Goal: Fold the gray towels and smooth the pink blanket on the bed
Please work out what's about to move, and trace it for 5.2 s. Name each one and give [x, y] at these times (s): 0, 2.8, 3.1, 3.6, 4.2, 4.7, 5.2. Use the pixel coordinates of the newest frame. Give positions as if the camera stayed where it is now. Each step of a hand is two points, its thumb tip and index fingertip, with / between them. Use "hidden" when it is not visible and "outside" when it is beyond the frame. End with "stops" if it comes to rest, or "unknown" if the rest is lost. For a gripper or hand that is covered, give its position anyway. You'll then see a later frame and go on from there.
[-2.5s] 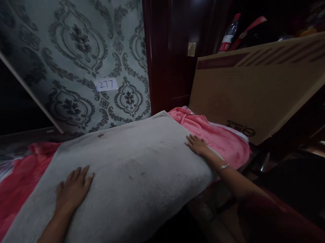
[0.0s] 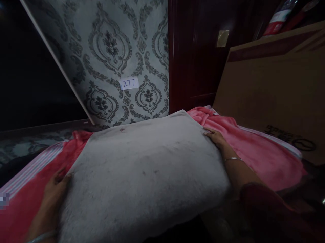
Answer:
gray towel: [145, 169] [146, 169] [147, 171] [151, 172] [155, 172] [152, 173] [150, 184]
left hand: [69, 171]/[64, 166] [83, 171]/[84, 167] [93, 172]/[95, 171] [92, 171]/[93, 172] [82, 173]/[83, 174] [77, 183]/[81, 178] [47, 183]/[54, 181]
right hand: [203, 133]/[203, 128] [196, 139]/[194, 134] [189, 143]/[186, 143] [192, 144]/[189, 143] [196, 143]/[194, 143] [200, 145]/[196, 144] [215, 136]/[211, 135]

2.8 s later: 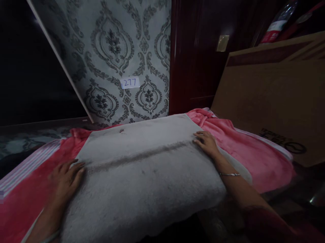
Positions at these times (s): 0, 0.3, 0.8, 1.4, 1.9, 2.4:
gray towel: [145, 169] [146, 171] [149, 172] [152, 173] [150, 174] [148, 188]
left hand: [82, 169]/[83, 165] [92, 171]/[93, 170] [90, 170]/[91, 170] [81, 171]/[81, 172] [75, 181]/[79, 176] [45, 180]/[52, 178]
right hand: [195, 140]/[193, 135] [188, 144]/[185, 143] [190, 144]/[188, 144] [194, 144]/[192, 143] [198, 145]/[194, 144] [213, 138]/[209, 136]

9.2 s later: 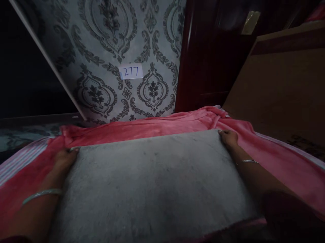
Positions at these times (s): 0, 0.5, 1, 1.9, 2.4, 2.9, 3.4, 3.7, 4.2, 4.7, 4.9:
gray towel: [150, 181] [146, 181] [150, 181] [147, 199] stops
right hand: [218, 131]/[218, 133] [217, 127]/[218, 130] [211, 131]/[215, 126] [211, 145]/[211, 138] [206, 154]/[206, 145] [192, 205]/[181, 189] [222, 175]/[218, 161] [248, 169]/[244, 159] [198, 188]/[192, 168] unknown

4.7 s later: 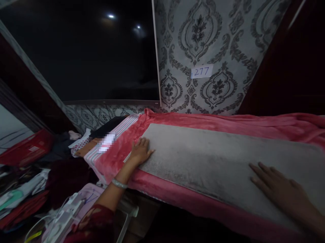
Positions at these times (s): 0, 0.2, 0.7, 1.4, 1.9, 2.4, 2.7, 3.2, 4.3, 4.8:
left hand: [153, 149]/[149, 141] [165, 134]/[162, 128] [164, 130]/[162, 126] [163, 129]/[161, 124] unknown

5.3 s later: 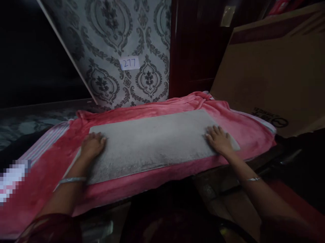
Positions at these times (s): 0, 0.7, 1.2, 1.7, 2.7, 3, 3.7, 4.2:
right hand: [204, 134]/[205, 129] [159, 148]/[158, 139] [123, 169]/[123, 154] [202, 142]/[203, 135] [208, 130]/[210, 126] [194, 129]/[195, 123] [163, 134]/[162, 127] [164, 134]/[163, 127]

